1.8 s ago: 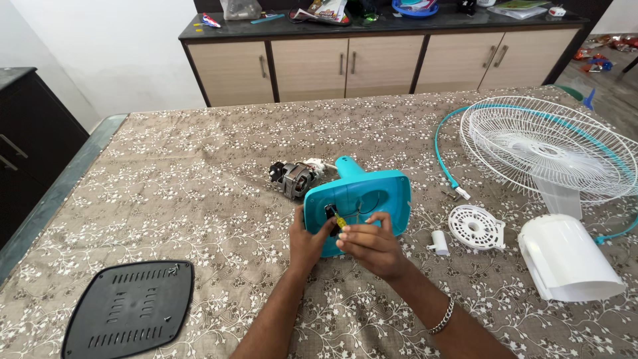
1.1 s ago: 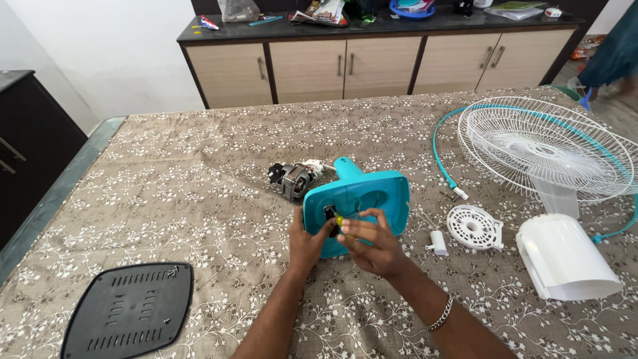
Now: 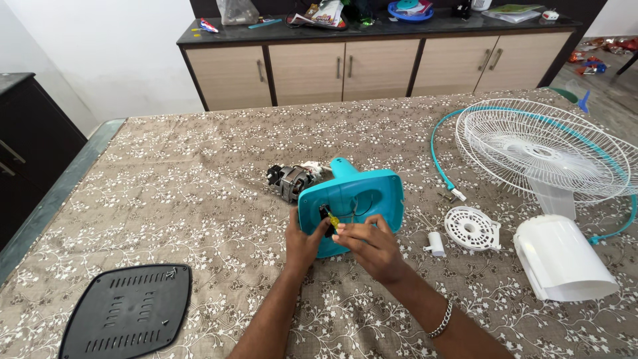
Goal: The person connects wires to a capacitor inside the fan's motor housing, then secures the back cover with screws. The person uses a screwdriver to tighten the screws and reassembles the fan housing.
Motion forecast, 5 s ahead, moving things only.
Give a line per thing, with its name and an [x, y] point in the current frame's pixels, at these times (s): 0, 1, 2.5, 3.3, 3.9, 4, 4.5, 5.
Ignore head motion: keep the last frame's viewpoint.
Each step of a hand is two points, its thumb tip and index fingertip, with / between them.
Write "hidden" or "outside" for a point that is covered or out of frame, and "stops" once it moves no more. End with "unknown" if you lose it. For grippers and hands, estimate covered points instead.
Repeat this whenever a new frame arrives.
yellow-handled screwdriver: [334, 221] [416, 230] stops
white cylindrical capacitor with wire leads: [436, 243] hidden hidden [436, 241] [429, 216] [431, 212] [391, 235] [379, 270]
left hand: [329, 220]/[312, 210] [327, 223]/[306, 204] [165, 330]/[161, 325] [342, 283]/[342, 279] [288, 272]/[288, 267] [280, 272]/[282, 266] [361, 252]/[358, 239] [346, 234]/[346, 229]
right hand: [348, 241]/[337, 237] [404, 209]/[407, 201] [403, 212]/[407, 209] [428, 244]/[439, 227] [428, 214]/[421, 204] [433, 204]/[423, 202] [390, 221]/[381, 221] [367, 242]/[360, 239]

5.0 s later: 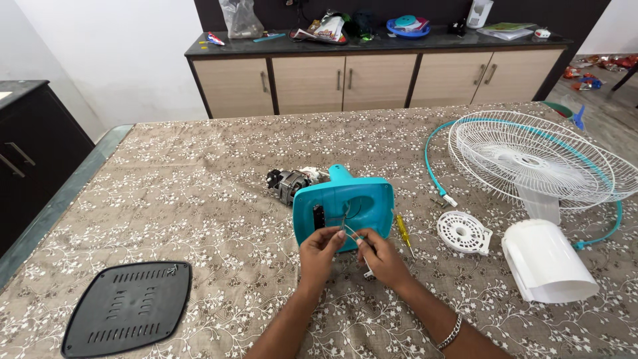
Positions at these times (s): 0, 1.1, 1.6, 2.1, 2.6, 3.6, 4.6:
white cylindrical capacitor with wire leads: [370, 268] [377, 272] [377, 272] [381, 271] [381, 271] [388, 278] [387, 279]
left hand: [339, 234]/[340, 230] [345, 243]/[344, 236] [343, 244]/[347, 238] [346, 246]/[349, 240] [345, 250]/[347, 246] stops
right hand: [359, 241]/[353, 239] [356, 240]/[349, 243] [358, 242]/[351, 242] [357, 244]/[352, 246] [357, 247]/[352, 250] [360, 249]/[361, 256] [360, 254]/[357, 256]

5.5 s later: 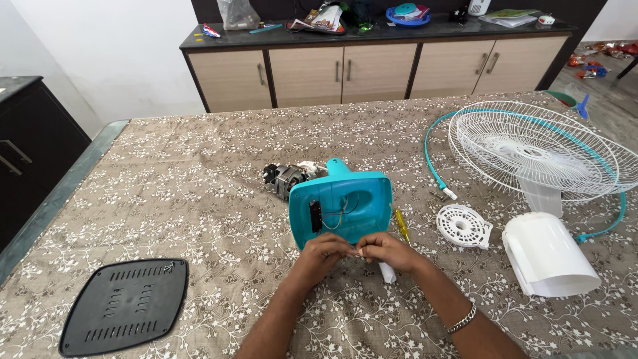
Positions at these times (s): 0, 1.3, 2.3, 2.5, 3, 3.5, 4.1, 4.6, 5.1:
left hand: [345, 256]/[353, 251] [346, 243]/[343, 233] [348, 241]/[349, 238] [345, 246]/[348, 233] [344, 247]/[346, 243] [341, 245]/[341, 237] [342, 245]/[343, 241] [340, 241]/[339, 232] [341, 246]/[345, 240]
right hand: [363, 253]/[359, 255] [359, 237]/[356, 239] [356, 241]/[356, 239] [358, 239]/[353, 241] [356, 240]/[355, 245] [357, 237]/[353, 243] [354, 240]/[351, 246] [358, 237]/[353, 239] [356, 241]/[354, 248]

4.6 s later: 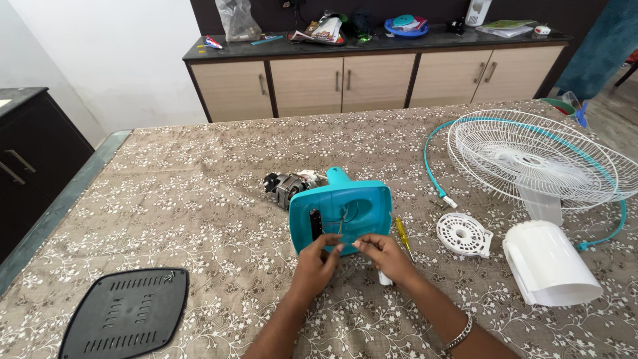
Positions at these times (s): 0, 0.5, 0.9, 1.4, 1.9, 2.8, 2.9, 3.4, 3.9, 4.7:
left hand: [341, 250]/[340, 241] [341, 255]/[346, 249] [342, 256]/[345, 252] [343, 249]/[344, 249] [348, 255]/[346, 245] [339, 251]/[338, 239] [343, 254]/[341, 241] [345, 250]/[346, 252] [347, 253]/[344, 241] [346, 245]/[345, 243]

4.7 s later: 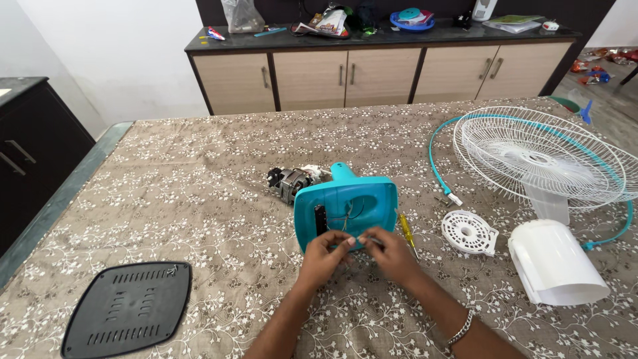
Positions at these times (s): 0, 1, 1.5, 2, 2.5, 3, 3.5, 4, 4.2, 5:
left hand: [351, 241]/[351, 238] [353, 217]/[351, 209] [353, 222]/[353, 215] [356, 225]/[356, 216] [346, 223]/[355, 215] [341, 227]/[351, 220] [349, 221]/[347, 222] [338, 221]/[357, 212] [343, 222]/[352, 221] [348, 225]/[355, 219]
right hand: [363, 243]/[363, 238] [364, 214]/[358, 211] [363, 216]/[358, 214] [364, 217]/[363, 213] [360, 221]/[354, 224] [358, 222]/[352, 225] [354, 226]/[352, 222] [362, 220]/[356, 220] stops

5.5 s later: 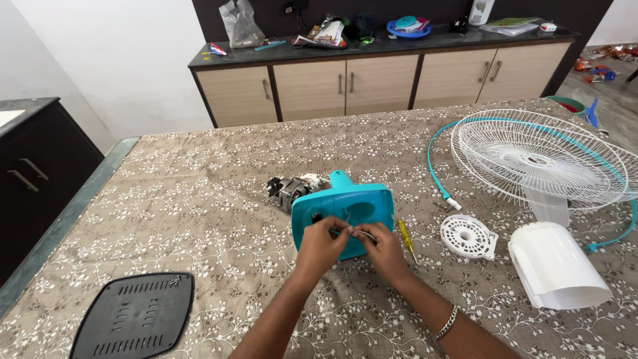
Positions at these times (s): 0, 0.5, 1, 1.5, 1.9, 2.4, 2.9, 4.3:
left hand: [349, 229]/[346, 226] [334, 237]/[346, 232] [342, 237]/[341, 236] [336, 234]/[346, 230] [334, 236]/[348, 229] [342, 232]/[343, 230] [341, 232]/[345, 220] [347, 238]/[342, 238]

